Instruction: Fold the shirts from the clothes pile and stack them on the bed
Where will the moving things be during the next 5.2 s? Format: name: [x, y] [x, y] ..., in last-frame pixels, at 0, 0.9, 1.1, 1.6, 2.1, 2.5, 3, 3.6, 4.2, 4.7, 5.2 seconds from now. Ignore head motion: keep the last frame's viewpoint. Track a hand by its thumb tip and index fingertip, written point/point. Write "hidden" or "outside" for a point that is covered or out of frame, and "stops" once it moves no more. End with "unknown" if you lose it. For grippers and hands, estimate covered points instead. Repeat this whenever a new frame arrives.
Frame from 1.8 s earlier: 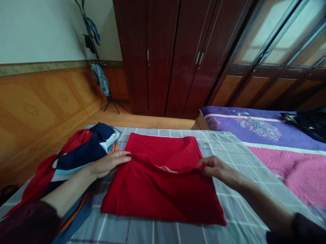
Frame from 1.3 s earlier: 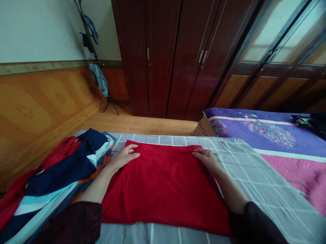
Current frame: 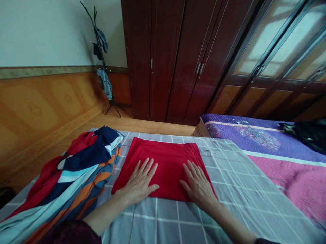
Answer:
left hand: [156, 185]/[156, 165] [159, 194]/[158, 169] [159, 194]/[158, 169] [159, 195]/[158, 168] [154, 179]/[152, 164] [150, 177]/[148, 160] [149, 177]/[148, 160] [149, 177]/[147, 161] [150, 194]/[160, 174] [157, 192]/[163, 181] [132, 188]/[143, 177]
right hand: [181, 182]/[182, 166] [161, 162]/[163, 153] [155, 157]/[157, 149] [136, 154]/[137, 146] [139, 152]/[144, 141] [176, 154]/[181, 146] [164, 168]/[169, 154] [184, 188]/[189, 171] [167, 203]/[167, 179] [169, 192]/[166, 192] [190, 194]/[182, 179]

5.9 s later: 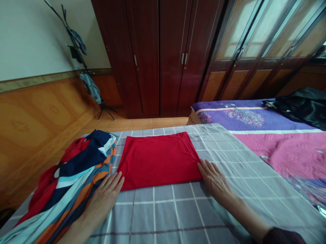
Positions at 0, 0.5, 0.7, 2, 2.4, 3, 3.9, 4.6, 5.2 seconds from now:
plain red shirt: [158, 159] [158, 159] [158, 159] [158, 159] [149, 159] [138, 159] [139, 161] [140, 161] [148, 175]
left hand: [112, 191]/[125, 180] [141, 173]/[138, 159] [133, 176]/[128, 161] [138, 173]/[134, 160] [123, 162]/[125, 156] [118, 159]/[120, 155] [113, 180]/[117, 170] [115, 184]/[114, 178] [137, 192]/[138, 178]
right hand: [208, 177]/[197, 165] [171, 171]/[172, 156] [190, 163]/[196, 151] [189, 156]/[192, 159] unknown

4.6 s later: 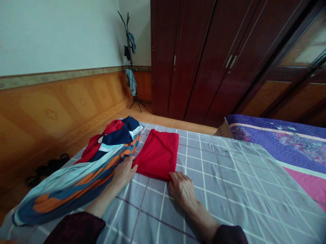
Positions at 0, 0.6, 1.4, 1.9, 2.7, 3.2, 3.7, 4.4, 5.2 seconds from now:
plain red shirt: [159, 155] [165, 169] [164, 166] [164, 165] [164, 166] [162, 169] stops
left hand: [135, 165]/[136, 160] [153, 179]/[156, 168] [174, 187]/[173, 163] [173, 188]/[173, 164] [176, 186]/[175, 163] [153, 142]/[153, 143] [148, 142]/[148, 145] [172, 165]/[169, 150] unknown
right hand: [175, 181]/[170, 179] [190, 170]/[186, 169] [180, 143]/[177, 142] [180, 144]/[179, 144] [182, 141]/[181, 143] [181, 142]/[181, 144] [182, 142]/[180, 144] [184, 143]/[181, 143] [181, 145]/[186, 156]

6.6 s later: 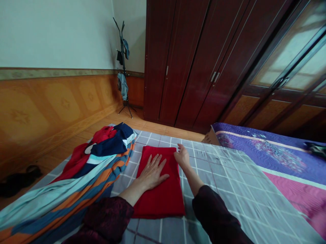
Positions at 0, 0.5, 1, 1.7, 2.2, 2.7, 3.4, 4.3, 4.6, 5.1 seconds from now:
left hand: [169, 177]/[166, 161] [178, 176]/[182, 171] [182, 165]/[175, 163] [182, 151]/[175, 151] [180, 154]/[172, 153] [183, 153]/[179, 150] [168, 159]/[167, 148] [158, 175]/[158, 159] [163, 205]/[164, 179] [163, 211]/[165, 183]
right hand: [173, 150]/[175, 144] [167, 211]/[168, 186] [166, 215]/[166, 188] [167, 213]/[165, 189] [168, 213]/[165, 189] [167, 212]/[165, 189] [167, 208]/[165, 189] [168, 208]/[166, 190] [168, 210]/[166, 190] [173, 191]/[172, 176]

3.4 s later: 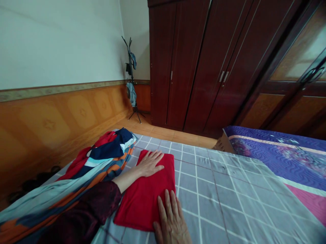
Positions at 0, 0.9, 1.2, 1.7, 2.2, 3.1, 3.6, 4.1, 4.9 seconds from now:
left hand: [163, 165]/[164, 153] [151, 181]/[153, 164] [151, 215]/[156, 186] [151, 222]/[155, 190] [150, 223]/[155, 190] [152, 222]/[155, 190] [150, 223]/[155, 190] [149, 225]/[156, 192] [173, 156]/[170, 157]
right hand: [158, 219]/[157, 197] [159, 220]/[157, 198] [158, 221]/[157, 198] [165, 200]/[166, 184] [157, 175]/[156, 164] [140, 156]/[144, 146] [171, 173]/[176, 163] [170, 171]/[174, 165] [170, 173]/[173, 165]

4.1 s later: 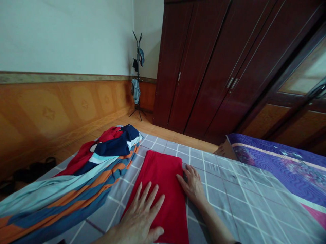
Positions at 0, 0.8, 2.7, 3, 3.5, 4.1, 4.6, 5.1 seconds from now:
plain red shirt: [160, 192] [160, 192] hidden [164, 182] [162, 193] [162, 194] [161, 194] [160, 194]
left hand: [158, 234]/[166, 198] [182, 159]/[177, 160] unknown

